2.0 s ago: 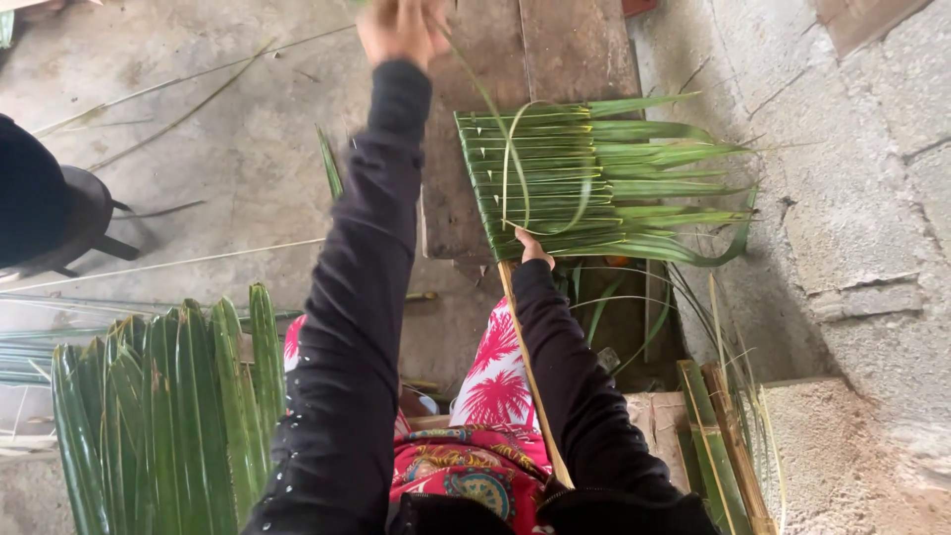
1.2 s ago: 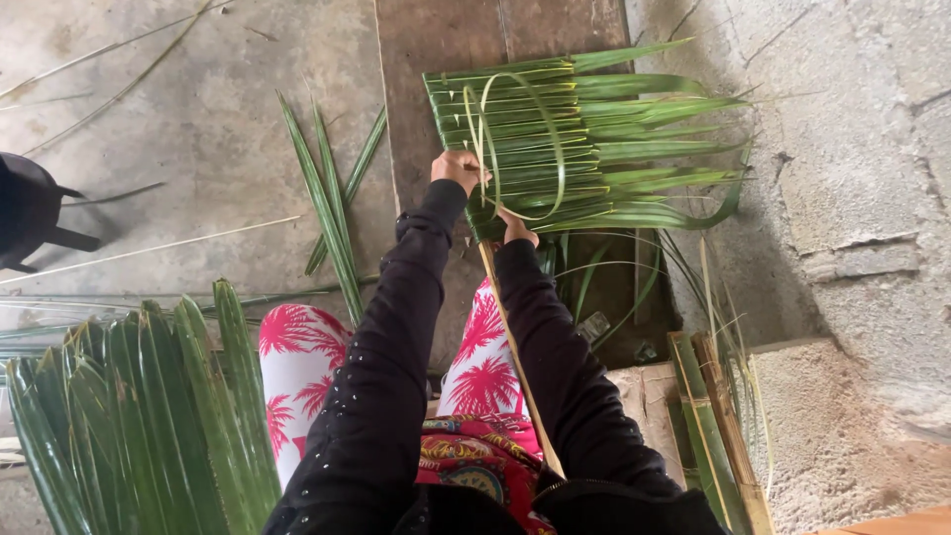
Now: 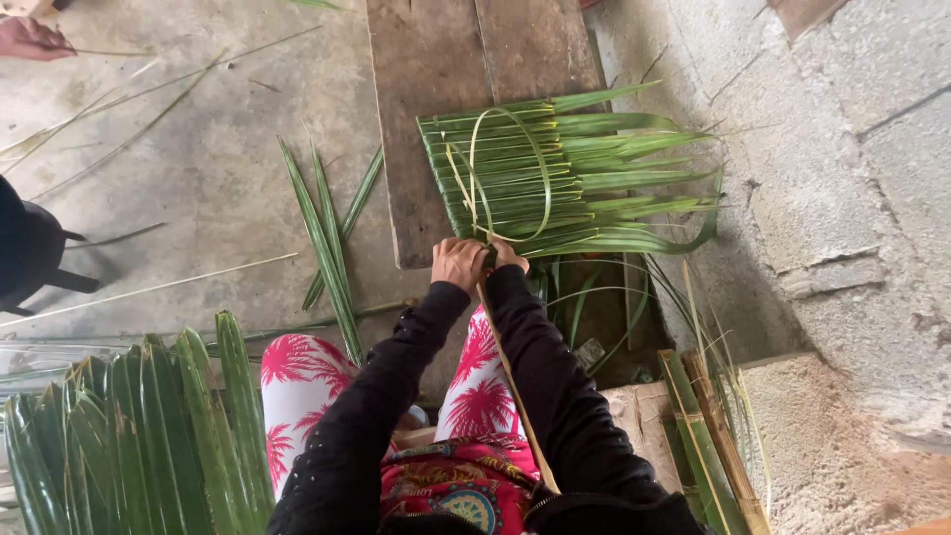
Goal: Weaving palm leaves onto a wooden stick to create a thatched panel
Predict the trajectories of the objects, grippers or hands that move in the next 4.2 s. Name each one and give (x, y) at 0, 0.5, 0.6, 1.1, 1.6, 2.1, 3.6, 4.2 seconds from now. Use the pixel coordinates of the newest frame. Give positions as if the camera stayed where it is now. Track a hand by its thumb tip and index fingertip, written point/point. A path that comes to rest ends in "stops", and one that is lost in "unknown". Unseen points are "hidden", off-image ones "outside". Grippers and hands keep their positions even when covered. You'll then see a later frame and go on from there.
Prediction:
long thin pale binding strip: (541, 160) (533, 173) (522, 186) (518, 204) (493, 221) (548, 277) (506, 307) (537, 251)
left hand: (490, 250)/(485, 245) (512, 264)/(506, 273) (534, 282)/(526, 291) (511, 267)/(518, 262) (545, 319)/(553, 291) (526, 307)/(532, 306) (547, 347)/(547, 348) (580, 388)/(559, 409)
right hand: (496, 234)/(505, 254) (488, 226)/(503, 250) (488, 223)/(504, 250) (489, 220)/(511, 251) (490, 229)/(512, 256) (489, 230)/(508, 258) (482, 219)/(503, 241) (484, 213)/(510, 238)

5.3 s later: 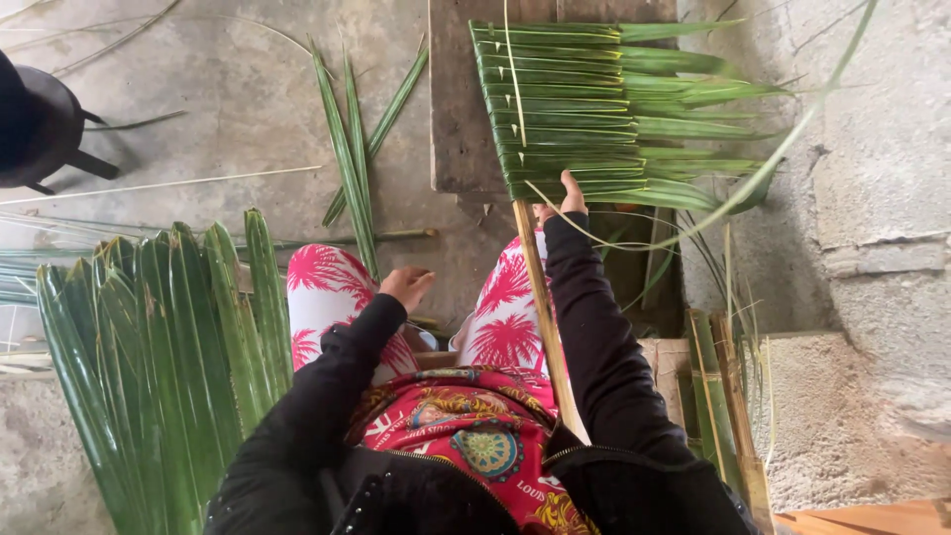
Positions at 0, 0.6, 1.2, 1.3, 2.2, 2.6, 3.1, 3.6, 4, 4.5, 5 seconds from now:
palm thatch panel on a wooden stick: (585, 116) (594, 124) (577, 125) (576, 127) (559, 122) (563, 124) (564, 123) (562, 121) (559, 125) stops
left hand: (438, 277)/(433, 272) (449, 287)/(443, 285) (367, 250)/(366, 240) (298, 260)/(299, 255) (84, 407)/(79, 416) (100, 415)/(102, 430) (89, 437)/(81, 468) (105, 409)/(94, 419) (159, 350)/(153, 368) (156, 355)/(154, 367) (138, 357)/(138, 364)
right hand: (565, 167)/(563, 192) (581, 169)/(568, 193) (539, 234)/(546, 195) (536, 230)/(543, 193) (539, 223)/(533, 200) (543, 221)/(539, 203) (543, 223)/(540, 205) (544, 222)/(537, 200) (543, 222)/(537, 198) (544, 219)/(541, 198) (543, 211)/(539, 196)

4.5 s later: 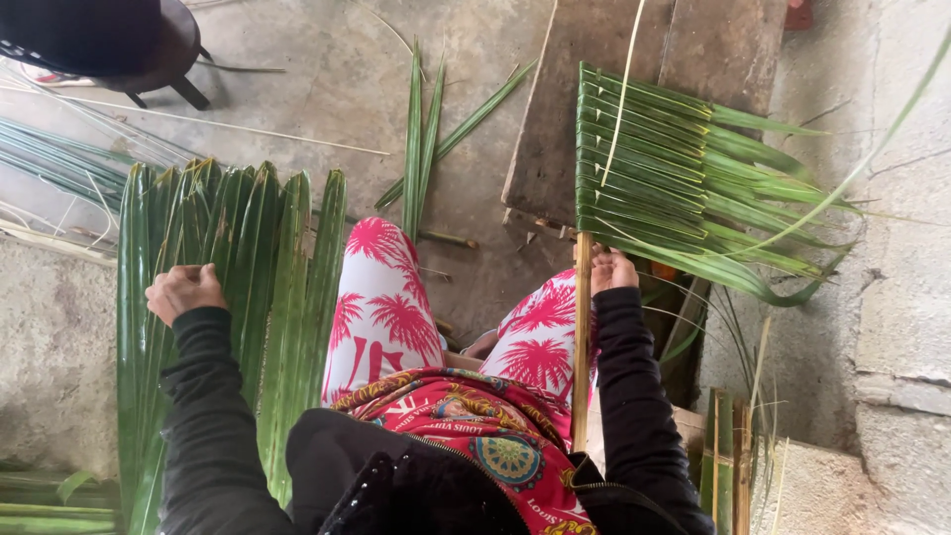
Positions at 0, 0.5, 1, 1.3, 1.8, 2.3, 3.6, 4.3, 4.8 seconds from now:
palm thatch panel on a wooden stick: (660, 171) (653, 168) (642, 161) (642, 158) (646, 154) (637, 155) stops
single long green palm leaf: (322, 290) (322, 290) (322, 290) (322, 290) (305, 264) (311, 241) (340, 227) stops
bunch of long green palm leaves: hidden hidden hidden hidden hidden hidden (254, 285) (353, 306) (353, 316)
left hand: (207, 265)/(202, 275) (192, 261)/(189, 267) (327, 275)/(315, 279) (336, 292)/(316, 290) (286, 285)/(285, 282) (282, 264)/(290, 252) (250, 285)/(229, 289) (365, 284)/(355, 270) (292, 291)/(269, 297)
right hand: (603, 258)/(605, 237) (604, 250)/(605, 234) (598, 233)/(598, 213) (600, 228)/(600, 212) (605, 232)/(607, 217) (666, 263)/(664, 261) (566, 254)/(559, 249) (385, 282)/(377, 269) (370, 287)/(367, 290)

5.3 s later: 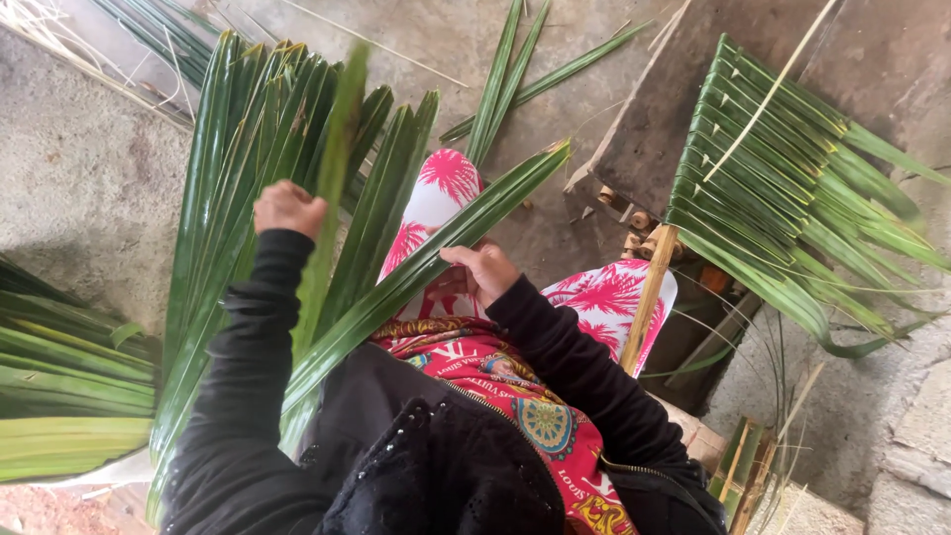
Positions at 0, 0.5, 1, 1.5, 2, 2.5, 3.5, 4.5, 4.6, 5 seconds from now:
palm thatch panel on a wooden stick: (765, 178) (765, 178) (765, 178) (765, 178) (765, 178) (765, 178) (781, 231) (798, 207) stops
bunch of long green palm leaves: (416, 270) (413, 266) (422, 230) (433, 239) (644, 198) (759, 427) (575, 214) (587, 190) (562, 178) (581, 192)
left hand: (313, 203)/(309, 204) (381, 199)/(364, 184) (416, 225)/(406, 200) (429, 234)/(418, 211) (429, 218)/(421, 156) (516, 347)/(551, 228) (637, 354)/(618, 349) (676, 279)/(711, 236) (689, 247)/(692, 199) (647, 138)/(681, 143)
right hand: (437, 247)/(432, 243) (436, 245)/(427, 234) (438, 240)/(433, 233) (430, 218)/(446, 243) (770, 148)/(800, 126) (950, 507)/outside (730, 345)/(718, 351) (739, 279)/(726, 288) (739, 283)/(727, 289) (741, 290)/(727, 292)

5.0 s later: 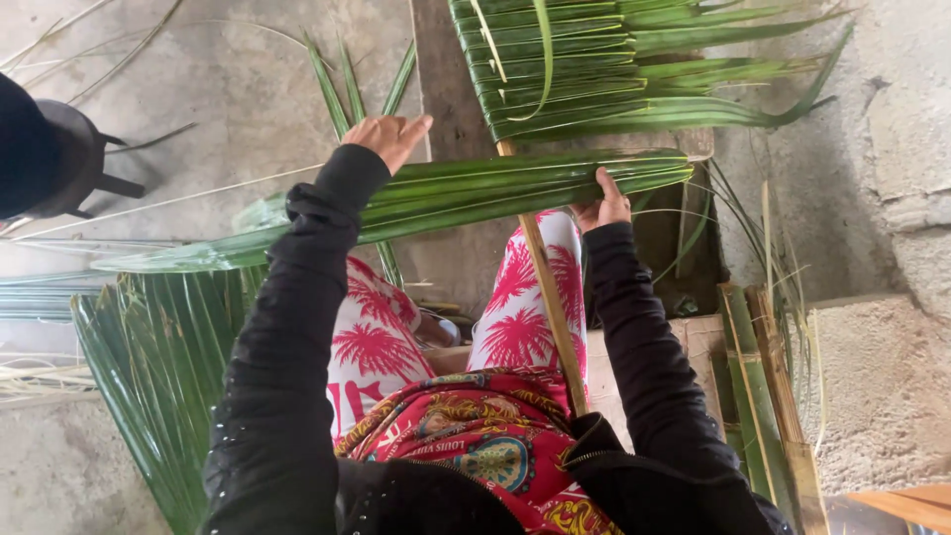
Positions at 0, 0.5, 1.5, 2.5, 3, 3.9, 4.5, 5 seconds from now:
bunch of long green palm leaves: (416, 201) (408, 205) (403, 197) (398, 199) (395, 199) (420, 215) (576, 157) (590, 161)
left hand: (402, 131)/(428, 113) (389, 172)/(379, 168) (509, 200)/(513, 161) (514, 194)/(525, 155) (514, 194)/(524, 154) (528, 157)/(508, 175) (521, 157)/(504, 165) (527, 151)/(504, 157)
right hand: (602, 167)/(597, 175) (592, 166)/(594, 174) (587, 146)/(584, 167) (565, 147)/(561, 161) (538, 142)/(550, 157) (534, 152)/(544, 162) (532, 147)/(557, 171) (609, 144)/(569, 184)

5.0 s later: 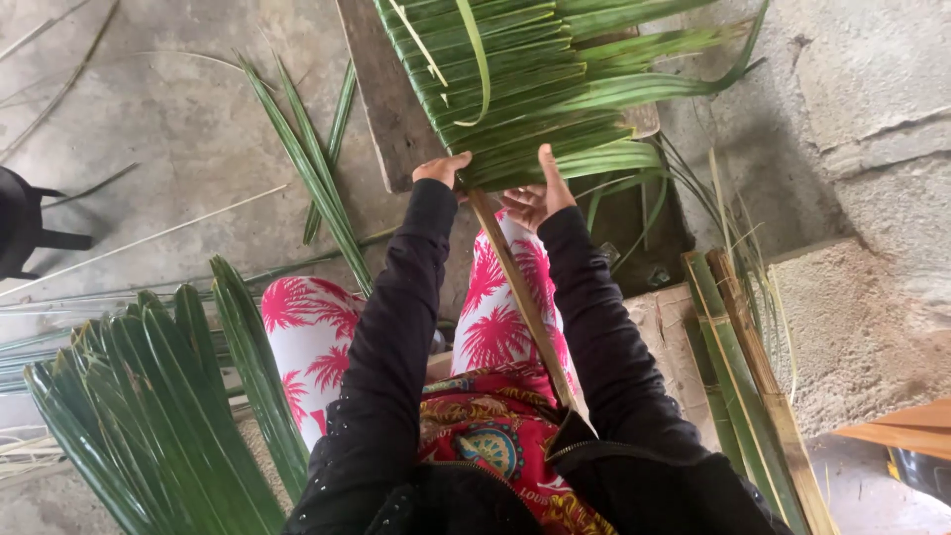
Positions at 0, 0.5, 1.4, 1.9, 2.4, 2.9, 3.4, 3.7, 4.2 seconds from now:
bunch of long green palm leaves: (535, 156) (565, 128) (552, 156) (547, 139) (548, 137) stops
left hand: (473, 154)/(453, 162) (470, 151)/(460, 155) (448, 177)/(477, 176) (448, 175)/(475, 179) (446, 177)/(479, 186) (435, 179)/(472, 185) (435, 176)/(464, 183) (441, 124)/(438, 143) (455, 136)/(445, 156)
right hand: (548, 138)/(518, 181) (543, 104)/(563, 140) (549, 133)/(568, 163) (548, 117)/(568, 147) (553, 111)/(575, 139) (536, 107)/(564, 137) (537, 106)/(558, 130) (536, 108)/(555, 131) (533, 97)/(554, 130)

